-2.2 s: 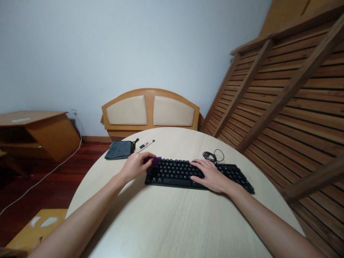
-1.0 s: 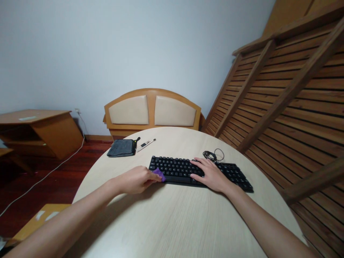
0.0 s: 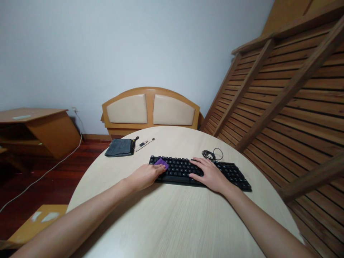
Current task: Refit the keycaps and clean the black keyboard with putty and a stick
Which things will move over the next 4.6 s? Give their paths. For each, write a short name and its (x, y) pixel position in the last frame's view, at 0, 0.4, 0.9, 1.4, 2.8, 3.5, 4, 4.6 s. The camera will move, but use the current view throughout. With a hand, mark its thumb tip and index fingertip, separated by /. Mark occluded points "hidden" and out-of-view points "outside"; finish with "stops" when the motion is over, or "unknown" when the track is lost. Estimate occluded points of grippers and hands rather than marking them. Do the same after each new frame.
purple cleaning putty: (164, 165) (161, 174) (169, 155) (166, 162) (171, 160) (169, 176) (180, 155) (176, 168)

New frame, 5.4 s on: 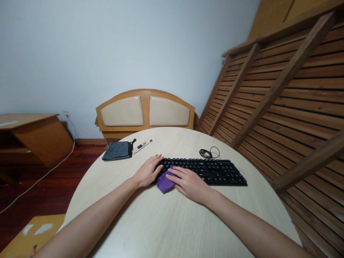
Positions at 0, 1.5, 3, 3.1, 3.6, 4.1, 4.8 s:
purple cleaning putty: (166, 183) (172, 159) (168, 180) (171, 180) (181, 152) (178, 159) (182, 174)
right hand: (174, 185)/(165, 177) (178, 160)/(174, 159) (174, 189)/(163, 182) (177, 189)/(166, 183) (186, 153)/(180, 151) (186, 164)/(176, 159) (190, 182)/(179, 175)

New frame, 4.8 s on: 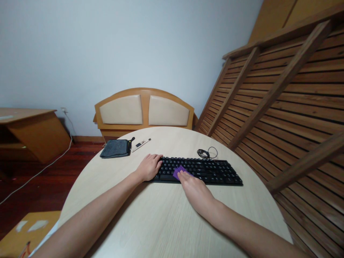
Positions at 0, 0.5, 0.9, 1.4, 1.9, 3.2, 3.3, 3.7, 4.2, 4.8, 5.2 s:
purple cleaning putty: (180, 173) (160, 171) (166, 178) (186, 176) (178, 158) (181, 151) (177, 154) (180, 164) (184, 178) (189, 158) (191, 167)
left hand: (162, 161)/(164, 157) (154, 163)/(162, 157) (159, 160)/(163, 157) (159, 161)/(163, 157) (163, 161)/(164, 157) stops
right hand: (187, 181)/(177, 174) (163, 176)/(156, 172) (171, 185)/(163, 178) (188, 172)/(184, 174) (184, 162)/(177, 159) (187, 155)/(180, 151) (183, 159)/(176, 155) (182, 170)/(175, 169) (189, 183)/(182, 183) (193, 164)/(186, 163) (194, 175)/(186, 171)

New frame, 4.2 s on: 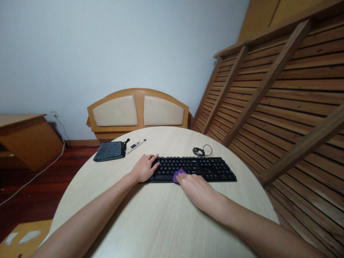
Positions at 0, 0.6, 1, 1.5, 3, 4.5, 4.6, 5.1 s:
purple cleaning putty: (179, 176) (184, 156) (186, 165) (175, 170) (173, 175) (181, 176) (180, 176) (183, 187)
black wired keyboard: (185, 170) (185, 170) (184, 170) (179, 174) stops
left hand: (159, 162)/(159, 155) (159, 162)/(159, 155) (158, 163)/(159, 156) (167, 183)/(167, 161) (168, 188)/(164, 161) stops
right hand: (184, 180)/(177, 181) (188, 162)/(181, 161) (189, 172)/(182, 169) (182, 178)/(171, 171) (173, 187)/(166, 178) (183, 186)/(175, 179) (181, 188)/(176, 180) (188, 190)/(175, 182)

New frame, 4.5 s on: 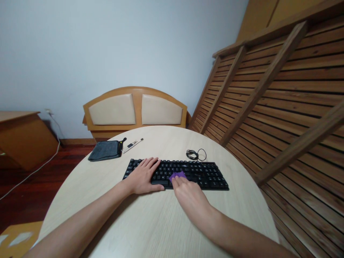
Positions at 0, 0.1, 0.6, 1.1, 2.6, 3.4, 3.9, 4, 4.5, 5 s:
purple cleaning putty: (177, 176) (177, 176) (180, 188) (185, 158) (183, 164) (179, 181) (175, 183) (176, 183) (186, 184) (184, 158)
right hand: (180, 187)/(172, 179) (178, 188)/(172, 180) (185, 190)/(171, 182) (189, 160)/(185, 156) (188, 166)/(181, 164) (186, 183)/(180, 184) (178, 188)/(173, 189) (179, 187)/(175, 189) (195, 185)/(190, 194) (190, 160)/(183, 156)

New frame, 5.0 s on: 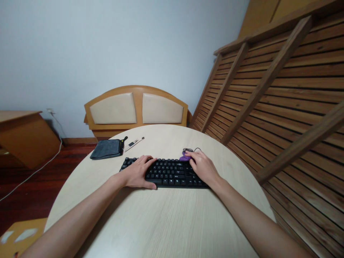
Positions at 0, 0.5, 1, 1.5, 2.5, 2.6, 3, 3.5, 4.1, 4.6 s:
purple cleaning putty: (185, 156) (181, 166) (183, 185) (172, 160) (187, 154) (186, 159) (182, 163) (181, 164) (180, 178) (182, 183)
black wired keyboard: (169, 173) (168, 173) (168, 173) (168, 173) (168, 173) (168, 173) (165, 174) (160, 175) stops
left hand: (155, 190)/(159, 159) (156, 189)/(159, 158) (156, 189)/(160, 159) (157, 189)/(159, 159) (156, 189)/(159, 159) (156, 189)/(158, 159) (151, 190)/(154, 159) (166, 193)/(166, 161) (164, 190)/(163, 161) (163, 188)/(161, 160)
right hand: (191, 158)/(184, 155) (184, 170)/(177, 170) (186, 186)/(180, 190) (175, 162)/(171, 160) (192, 158)/(186, 153) (191, 160)/(186, 156) (187, 166)/(179, 163) (185, 168)/(177, 165) (186, 181)/(177, 183) (188, 187)/(185, 194)

